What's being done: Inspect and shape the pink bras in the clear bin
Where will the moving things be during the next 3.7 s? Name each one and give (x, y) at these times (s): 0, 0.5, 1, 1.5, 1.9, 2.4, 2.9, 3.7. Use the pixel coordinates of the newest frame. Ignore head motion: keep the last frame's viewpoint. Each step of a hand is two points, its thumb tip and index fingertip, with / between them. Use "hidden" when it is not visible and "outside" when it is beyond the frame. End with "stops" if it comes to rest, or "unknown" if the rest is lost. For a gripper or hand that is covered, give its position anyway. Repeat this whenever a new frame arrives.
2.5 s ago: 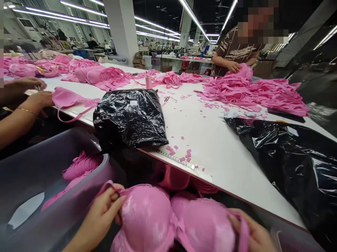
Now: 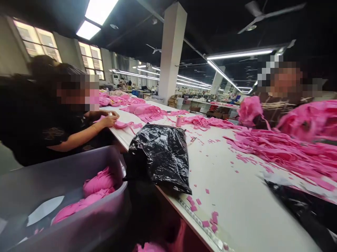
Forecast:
pink lace-trimmed bra: (150, 248) outside outside outside stops

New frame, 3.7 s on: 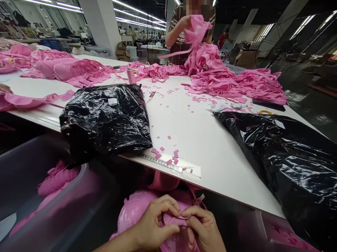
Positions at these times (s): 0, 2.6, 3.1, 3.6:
pink oval foam pad: (176, 219) (182, 209) (183, 218) (173, 225)
left hand: (182, 230)/(181, 221) (181, 210)/(178, 209) (184, 214)/(181, 213) (174, 216)/(170, 218)
right hand: (185, 215)/(181, 218) (186, 200)/(180, 192) (184, 216)/(185, 220) (172, 224)/(175, 228)

